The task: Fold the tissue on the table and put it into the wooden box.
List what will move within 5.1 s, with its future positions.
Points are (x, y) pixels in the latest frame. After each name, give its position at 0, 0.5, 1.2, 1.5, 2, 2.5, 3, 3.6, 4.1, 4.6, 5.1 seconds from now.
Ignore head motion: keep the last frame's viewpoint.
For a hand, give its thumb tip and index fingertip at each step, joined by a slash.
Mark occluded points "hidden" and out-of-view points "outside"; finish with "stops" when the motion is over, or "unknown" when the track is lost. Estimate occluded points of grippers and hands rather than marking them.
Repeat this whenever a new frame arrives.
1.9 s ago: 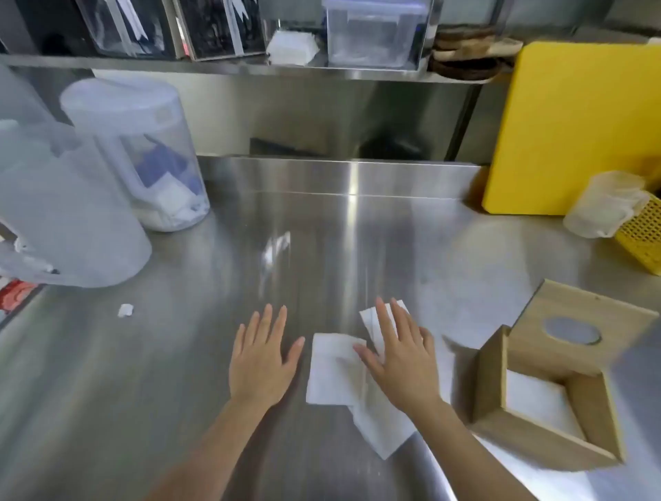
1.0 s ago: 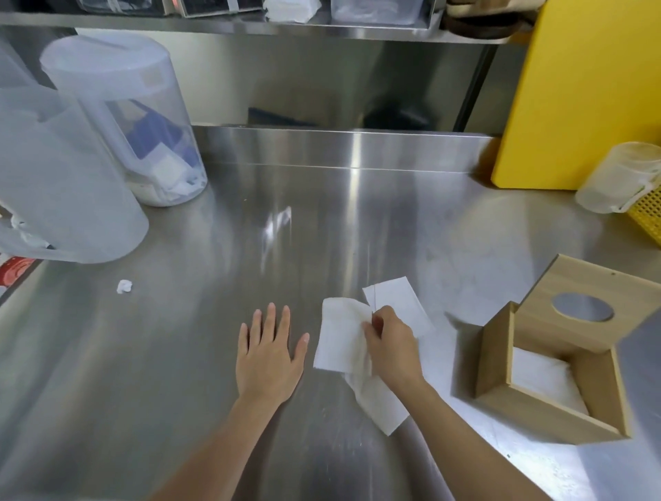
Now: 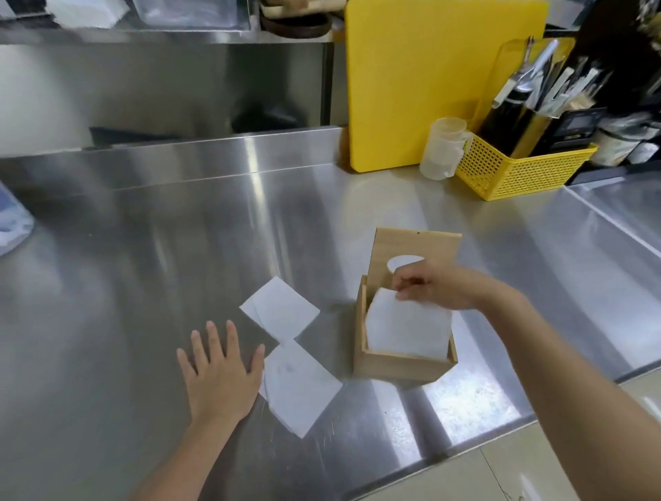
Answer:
white folded tissue: (408, 325) (395, 328) (383, 331) (383, 331) (383, 331) hidden hidden hidden hidden hidden hidden
white folded tissue: (299, 387) (299, 387) (299, 387) (302, 387) (317, 386) (391, 308) (398, 328) stops
white folded tissue: (280, 309) (280, 309) (280, 309) (280, 309) (280, 309) (280, 309) (280, 309) (280, 309) (288, 306) (291, 299) (328, 287)
left hand: (259, 347)/(226, 320) (258, 346)/(225, 321) (259, 345)/(226, 319) (258, 344)/(224, 320) (275, 357)/(243, 322) (349, 382)/(329, 355) (351, 376)/(330, 346) (286, 358)/(265, 340) (264, 352)/(245, 330) (264, 347)/(244, 330) (288, 347)/(267, 319)
right hand: (395, 293)/(403, 299) (397, 298)/(376, 290) (368, 315)/(367, 309) (297, 367)/(305, 346) (314, 369)/(316, 370) (389, 293)/(401, 291) (408, 316)/(406, 312) (349, 262)/(359, 261) (297, 288)/(298, 276) (299, 283)/(304, 284) (329, 273)/(336, 273)

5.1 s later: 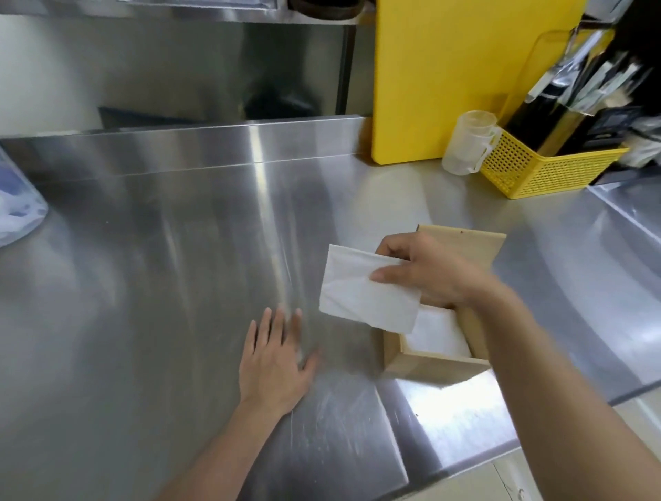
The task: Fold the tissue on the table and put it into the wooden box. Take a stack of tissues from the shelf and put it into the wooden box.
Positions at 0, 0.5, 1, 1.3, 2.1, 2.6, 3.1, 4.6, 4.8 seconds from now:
white folded tissue: (370, 289) (438, 327) (430, 325) stops
stack of white tissues: hidden hidden hidden hidden outside outside outside (114, 19) (123, 5)
left hand: (316, 346)/(292, 316) (366, 351)/(344, 324) (366, 351)/(345, 321) (367, 350)/(345, 322) (285, 279)/(262, 258) outside outside outside/(103, 31) outside/(108, 33)
right hand: (369, 274)/(376, 274) (431, 317)/(447, 316) (439, 307)/(433, 291) (428, 327)/(401, 318) (298, 241)/(289, 212) outside outside (147, 18)/(151, 18) outside

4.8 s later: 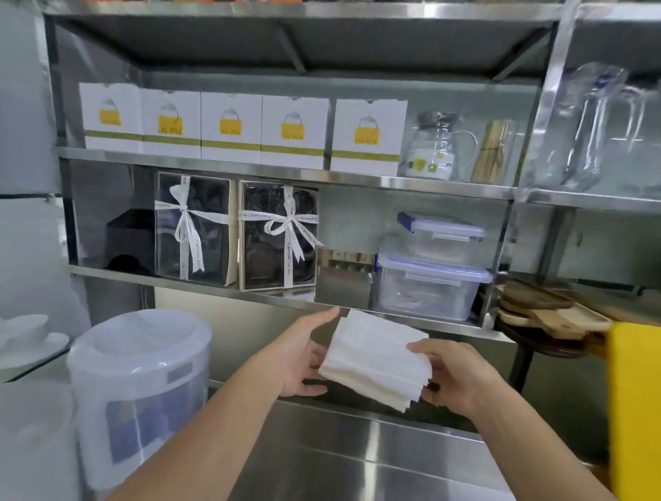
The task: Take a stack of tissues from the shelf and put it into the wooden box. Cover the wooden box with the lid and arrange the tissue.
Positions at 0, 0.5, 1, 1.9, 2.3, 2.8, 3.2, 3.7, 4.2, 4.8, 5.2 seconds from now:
stack of white tissues: (376, 358) outside hidden hidden hidden hidden hidden hidden hidden hidden hidden
left hand: (343, 309)/(345, 359) outside unknown
right hand: (404, 352)/(405, 348) outside unknown

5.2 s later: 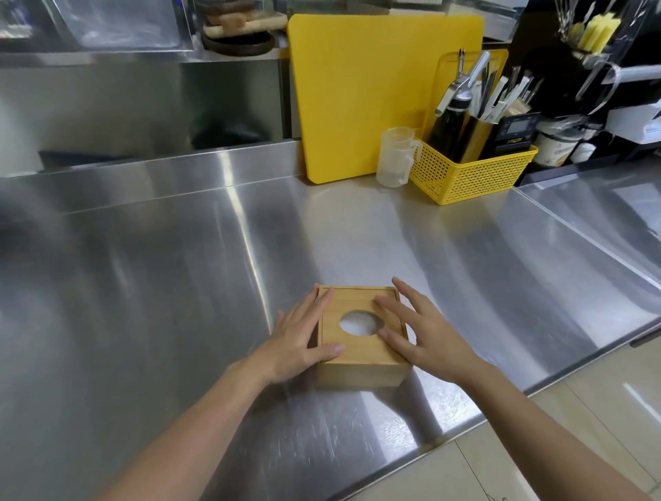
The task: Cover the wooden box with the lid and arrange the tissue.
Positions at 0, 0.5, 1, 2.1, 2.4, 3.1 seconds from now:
left hand: (344, 347)/(333, 286) (343, 346)/(335, 289) (343, 346)/(335, 288) (351, 329)/(365, 313) (347, 323)/(360, 327) (356, 333)/(355, 317)
right hand: (381, 329)/(373, 296) (349, 315)/(351, 301) (344, 313)/(351, 308) (369, 328)/(364, 329) (368, 339)/(358, 314) (364, 333)/(367, 324)

